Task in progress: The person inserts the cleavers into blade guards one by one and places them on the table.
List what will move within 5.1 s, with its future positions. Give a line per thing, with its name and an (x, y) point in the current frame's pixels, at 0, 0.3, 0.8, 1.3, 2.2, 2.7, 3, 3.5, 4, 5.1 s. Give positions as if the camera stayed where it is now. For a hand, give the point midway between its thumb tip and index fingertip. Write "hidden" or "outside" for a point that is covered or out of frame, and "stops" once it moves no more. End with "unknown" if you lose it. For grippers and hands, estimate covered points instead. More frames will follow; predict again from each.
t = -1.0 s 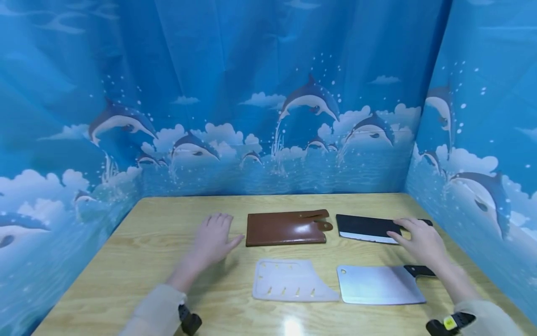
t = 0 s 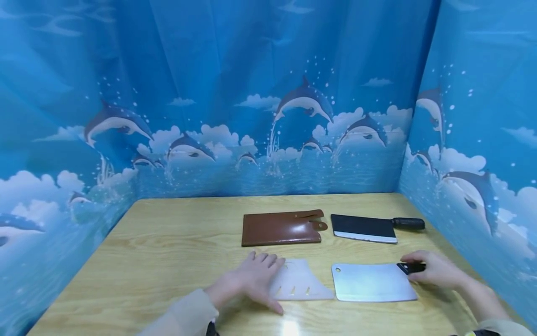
translucent white blade guard: (288, 281) (288, 280) (276, 279) (260, 264) (263, 260) (265, 261) (266, 261) (269, 258) (266, 258) (263, 273)
silver cleaver with black handle: (381, 282) (381, 282) (381, 280) (374, 277) (335, 243) (330, 241) (333, 240) (332, 240) (332, 250) (330, 270)
left hand: (283, 283) (283, 281) (266, 277) (249, 266) (255, 261) (257, 261) (258, 260) (262, 258) (258, 260) (253, 271)
right hand: (405, 270) (405, 272) (403, 271) (402, 270) (368, 242) (363, 239) (366, 239) (363, 239) (362, 244) (359, 256)

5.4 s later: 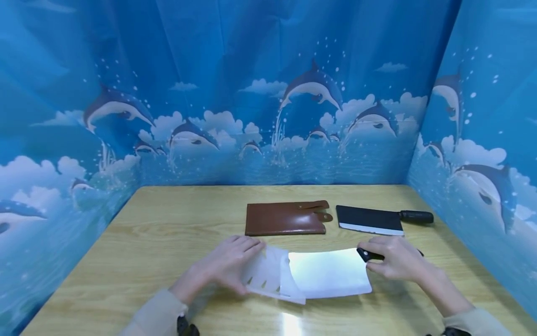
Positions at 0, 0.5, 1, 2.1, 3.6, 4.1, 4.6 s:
translucent white blade guard: (266, 273) (266, 273) (265, 275) (270, 285) (283, 277) (286, 269) (300, 260)
silver cleaver with black handle: (333, 273) (331, 275) (333, 280) (321, 289) (297, 276) (303, 268) (318, 259)
left hand: (257, 268) (264, 267) (263, 270) (264, 280) (282, 276) (277, 269) (293, 261)
right hand: (363, 256) (360, 262) (360, 267) (351, 278) (320, 266) (330, 258) (354, 251)

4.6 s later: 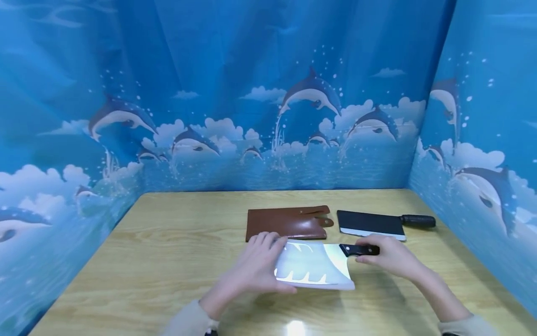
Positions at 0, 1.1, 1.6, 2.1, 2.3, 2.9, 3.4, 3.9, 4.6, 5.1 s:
translucent white blade guard: (300, 264) (317, 272) (313, 273) stops
silver cleaver with black handle: (318, 263) (328, 270) stops
brown leather blade sheath: (287, 223) (287, 223) (287, 223) (287, 223) (287, 222) (288, 224) (288, 228) (280, 233) (250, 232) (240, 236)
black-bladed cleaver: (378, 224) (378, 224) (378, 224) (378, 224) (377, 224) (378, 225) (377, 225) (378, 228) (378, 230) (377, 236)
left hand: (292, 264) (304, 266) (298, 258) (275, 224) (275, 222) (278, 228) (276, 230) (269, 235) (238, 234) (226, 240)
right hand: (354, 254) (366, 260) (374, 250) (395, 227) (402, 222) (413, 221) (412, 222) (412, 228) (411, 233) (410, 237)

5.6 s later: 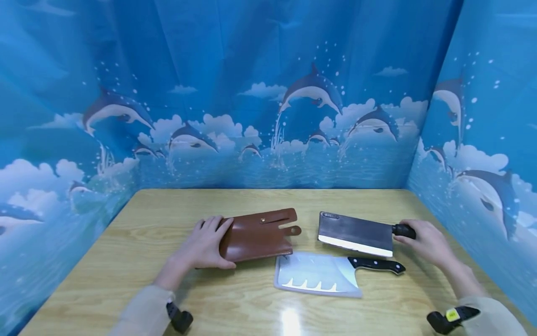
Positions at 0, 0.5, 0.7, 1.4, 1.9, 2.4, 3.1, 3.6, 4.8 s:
brown leather blade sheath: (248, 238) (252, 240) (254, 241) (254, 245) (266, 246) (267, 251) (265, 250) (262, 251) (266, 245)
black-bladed cleaver: (362, 234) (348, 239) (344, 241) (342, 243) (332, 245) (332, 249) (329, 251) (329, 252) (327, 240)
left hand: (234, 241) (236, 244) (238, 245) (239, 248) (248, 248) (250, 252) (248, 251) stops
right hand: (396, 232) (382, 232) (379, 233) (374, 233) (363, 235) (361, 239) (349, 240) (351, 242) (347, 230)

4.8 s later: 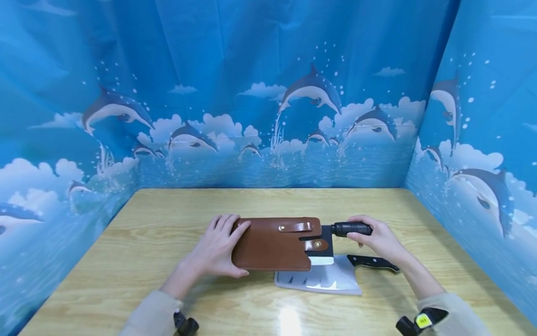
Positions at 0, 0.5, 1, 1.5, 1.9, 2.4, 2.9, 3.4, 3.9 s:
brown leather blade sheath: (267, 244) (269, 244) (269, 242) (274, 241) (275, 242) (277, 243) (303, 226) (320, 221) (319, 228)
black-bladed cleaver: (327, 238) (327, 235) (326, 229) (334, 225) (335, 225) (337, 224) (357, 211) (373, 208) (369, 219)
left hand: (248, 247) (252, 247) (251, 245) (256, 244) (256, 245) (259, 247) (285, 228) (306, 220) (307, 229)
right hand: (347, 228) (349, 223) (348, 219) (338, 219) (337, 222) (331, 224) (355, 210) (372, 207) (371, 219)

